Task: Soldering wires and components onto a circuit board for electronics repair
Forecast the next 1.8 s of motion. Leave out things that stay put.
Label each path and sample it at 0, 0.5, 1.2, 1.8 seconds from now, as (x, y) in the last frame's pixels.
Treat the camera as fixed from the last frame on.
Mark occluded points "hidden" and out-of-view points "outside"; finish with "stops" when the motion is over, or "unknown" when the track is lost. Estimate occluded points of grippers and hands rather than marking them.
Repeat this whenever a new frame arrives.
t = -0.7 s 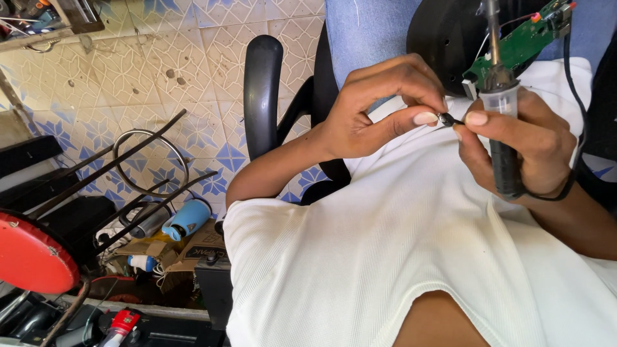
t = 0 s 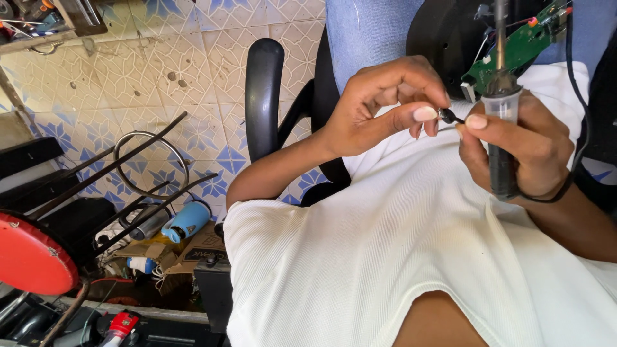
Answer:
soldering iron with black and clear handle: (501, 108) (498, 108) (498, 107) (488, 109)

